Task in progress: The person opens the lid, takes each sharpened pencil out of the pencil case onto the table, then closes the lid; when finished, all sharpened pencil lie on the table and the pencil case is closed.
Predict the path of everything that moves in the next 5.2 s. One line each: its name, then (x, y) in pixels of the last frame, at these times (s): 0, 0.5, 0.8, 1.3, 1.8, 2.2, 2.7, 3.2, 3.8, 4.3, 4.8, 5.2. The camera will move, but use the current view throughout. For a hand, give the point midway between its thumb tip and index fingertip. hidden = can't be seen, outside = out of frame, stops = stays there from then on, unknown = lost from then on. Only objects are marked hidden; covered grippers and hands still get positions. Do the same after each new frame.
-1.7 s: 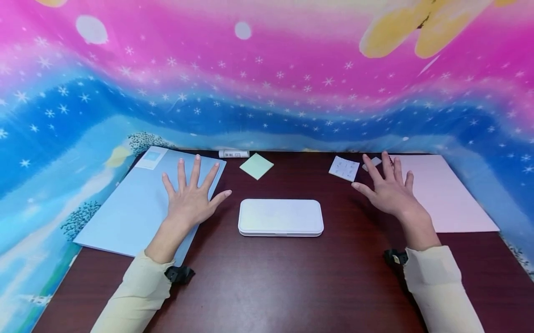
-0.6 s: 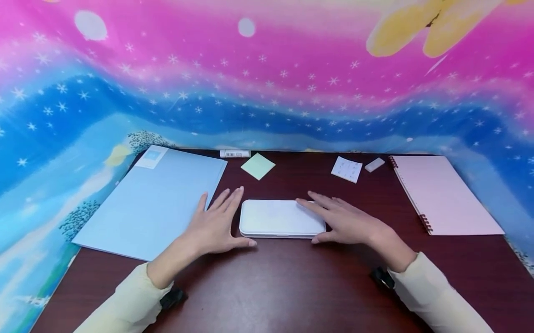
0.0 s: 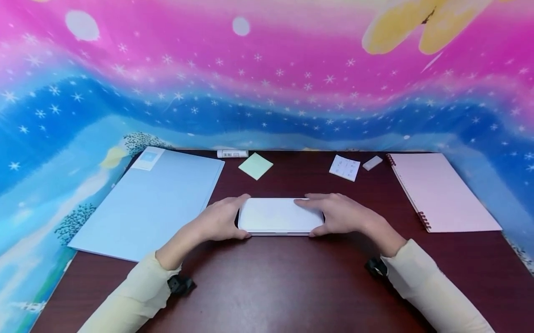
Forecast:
white pencil case: (281, 216) (281, 213) (282, 212) (282, 201) (282, 201) (282, 201) (282, 200) (282, 199) (281, 200) (281, 200) (279, 199) (275, 197)
dark blue pencil: hidden hidden hidden (280, 208) (280, 208) (280, 208) (280, 208) (280, 208) (277, 209) (288, 203) (329, 192) (344, 189)
left hand: (246, 215) (247, 211) (246, 208) (244, 204) (244, 204) (248, 210) unknown
right hand: (297, 218) (297, 213) (300, 209) (306, 167) (303, 181) (299, 180) (297, 179) (301, 204) (299, 212) (312, 197) (349, 190) (367, 190)

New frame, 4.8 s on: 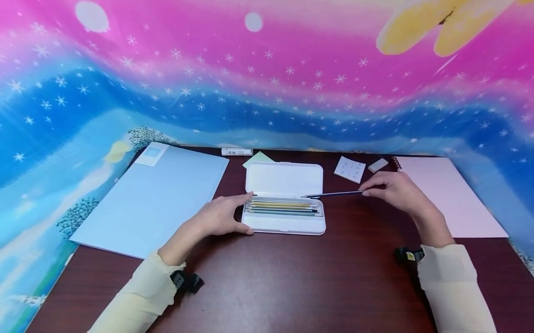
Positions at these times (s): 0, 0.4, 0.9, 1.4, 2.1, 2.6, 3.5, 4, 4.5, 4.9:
dark blue pencil: (337, 193) (352, 191) (361, 198) (355, 198) (358, 198) (365, 198) stops
right hand: (355, 192) (373, 193) (378, 199) (373, 201) (373, 199) (364, 190) (302, 207) stops

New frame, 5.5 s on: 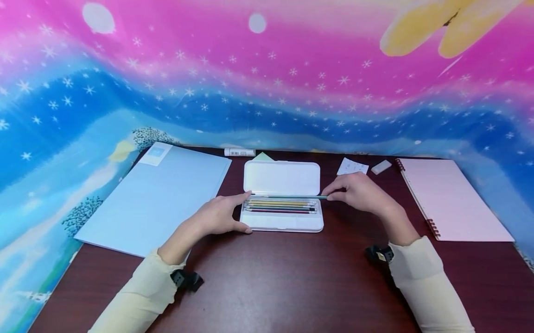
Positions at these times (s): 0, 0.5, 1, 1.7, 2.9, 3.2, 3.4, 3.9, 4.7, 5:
teal pencil: (299, 197) (323, 197) (353, 196) (359, 204) (380, 204) stops
right hand: (321, 197) (346, 197) (375, 198) (377, 204) (376, 196) (351, 191) (331, 191) (302, 205) (295, 212) (296, 212)

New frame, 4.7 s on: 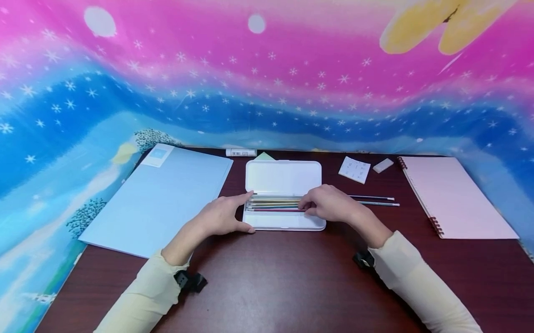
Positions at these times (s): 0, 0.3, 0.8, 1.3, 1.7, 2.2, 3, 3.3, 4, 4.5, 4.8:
teal pencil: (279, 207) (278, 206) (279, 207) (288, 196) (307, 192) (333, 191) (359, 195) (364, 201) (365, 205) (355, 199) (352, 197)
right hand: (297, 211) (297, 211) (296, 210) (308, 197) (325, 194) (351, 193) (377, 198) (382, 203) (379, 204) (376, 202) (377, 199)

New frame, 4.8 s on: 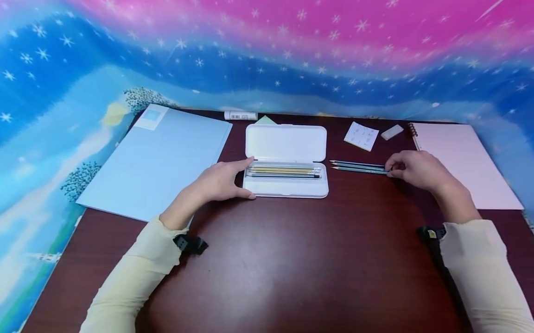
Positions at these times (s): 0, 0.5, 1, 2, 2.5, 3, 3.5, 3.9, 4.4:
teal pencil: (364, 170) (392, 173) stops
teal pencil: (285, 176) (285, 176) (285, 176) (284, 170) (323, 153) (357, 151) (374, 161) (369, 176) (371, 176)
right hand: (383, 171) (362, 161) (304, 174) (305, 173) (345, 157) (377, 157) (394, 165) (389, 174) (386, 176)

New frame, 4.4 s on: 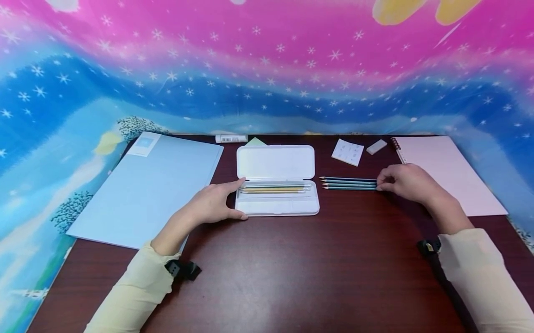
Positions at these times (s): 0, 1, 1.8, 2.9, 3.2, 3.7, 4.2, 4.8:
red pencil: hidden hidden (269, 197) (314, 182) (334, 177) (347, 177) (353, 181) (353, 190)
right hand: (373, 187) (297, 192) (283, 199) (334, 183) (351, 180) (365, 180) (373, 184) (369, 189)

